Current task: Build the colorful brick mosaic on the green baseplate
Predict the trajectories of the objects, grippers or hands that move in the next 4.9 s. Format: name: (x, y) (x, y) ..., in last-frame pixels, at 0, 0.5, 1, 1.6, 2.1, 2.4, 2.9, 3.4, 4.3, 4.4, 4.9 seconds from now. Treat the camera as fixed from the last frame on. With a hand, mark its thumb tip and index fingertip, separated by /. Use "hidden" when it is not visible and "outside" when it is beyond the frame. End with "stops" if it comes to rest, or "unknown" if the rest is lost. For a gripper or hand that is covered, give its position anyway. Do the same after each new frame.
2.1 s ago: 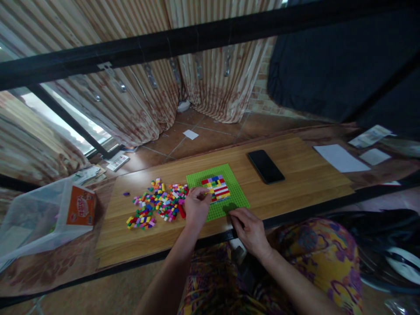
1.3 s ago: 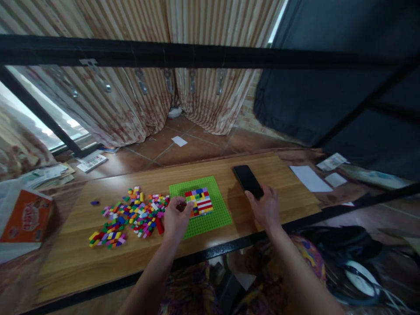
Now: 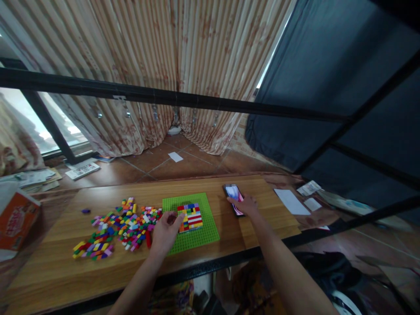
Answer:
left hand: (183, 214)/(179, 218) (181, 214)/(179, 218) (178, 211)/(178, 219) (162, 286)/(164, 279) (116, 309)/(118, 300) outside/(195, 313) outside outside (136, 254)/(140, 250) (136, 253)/(140, 249) (171, 238)/(175, 236)
right hand: (230, 199)/(242, 196) (242, 207)/(241, 200) unknown

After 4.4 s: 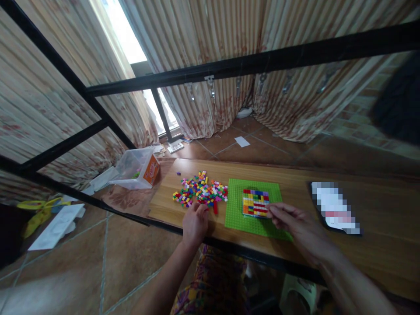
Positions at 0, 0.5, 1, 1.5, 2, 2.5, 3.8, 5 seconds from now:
left hand: (206, 210)/(209, 209) (236, 211)/(239, 211) (251, 207)/(252, 208) (251, 207)/(253, 209) (252, 211)/(253, 212) (252, 213)/(253, 210) (189, 199)/(191, 199) (249, 208)/(252, 206)
right hand: (270, 206)/(265, 211) (289, 200)/(282, 202) (293, 198)/(285, 201) (290, 198)/(282, 201) (283, 200)/(277, 206) (281, 203)/(276, 204) (277, 203)/(272, 205) (281, 200)/(276, 203)

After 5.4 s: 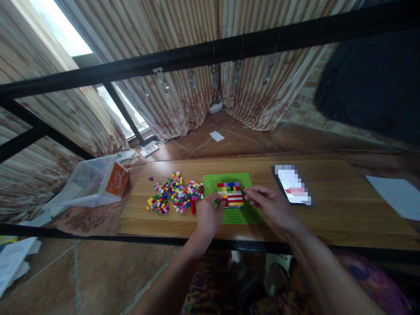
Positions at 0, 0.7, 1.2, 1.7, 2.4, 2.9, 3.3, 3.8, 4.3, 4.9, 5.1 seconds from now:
small dark green brick: (217, 202) hidden hidden hidden hidden hidden hidden hidden (215, 212) stops
left hand: (222, 203)/(225, 201) (211, 201)/(216, 200) (221, 203)/(223, 201) (222, 201)/(227, 201) (222, 199)/(225, 201) (222, 202)/(225, 201) (219, 194)/(214, 188) (222, 196)/(219, 188) (207, 192)/(207, 187) (214, 214)/(217, 211) (216, 214)/(219, 215)

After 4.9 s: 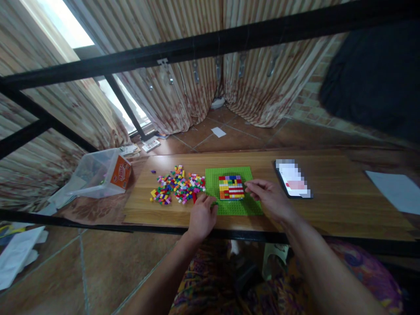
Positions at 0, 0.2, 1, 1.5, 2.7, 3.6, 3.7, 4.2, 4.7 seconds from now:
small dark green brick: (214, 206) (215, 203) (217, 194) (222, 192) hidden hidden hidden hidden hidden
left hand: (215, 205)/(218, 203) (217, 205)/(220, 206) (221, 193)/(225, 193) (223, 191)/(221, 190) (187, 190)/(191, 190) (216, 195)/(222, 195) (217, 194)/(223, 195) (217, 195)/(222, 194) (220, 188)/(221, 189)

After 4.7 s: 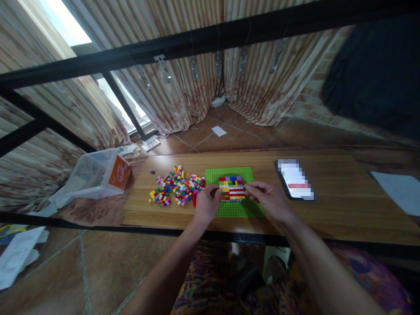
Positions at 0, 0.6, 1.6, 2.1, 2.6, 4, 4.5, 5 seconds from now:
left hand: (220, 190)/(222, 191) (221, 191)/(222, 190) (175, 198)/(181, 196) (185, 200)/(185, 198) (189, 200)/(190, 202) (198, 197)/(202, 193) (225, 197)/(228, 195) (226, 196)/(227, 198)

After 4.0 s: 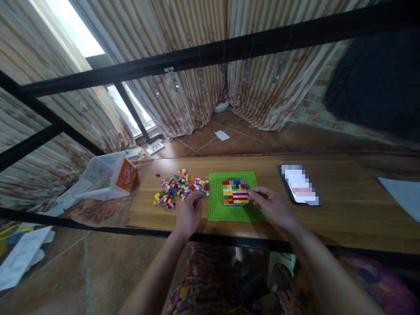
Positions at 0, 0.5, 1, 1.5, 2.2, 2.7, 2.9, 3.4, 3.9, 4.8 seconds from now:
left hand: (202, 200)/(206, 196) (228, 200)/(232, 199) (229, 200)/(231, 201) (227, 198)/(228, 201) (229, 196)/(228, 199) (198, 197)/(201, 195) (184, 195)/(184, 194) (185, 195)/(188, 197) (222, 202)/(226, 200) (228, 199)/(230, 199)

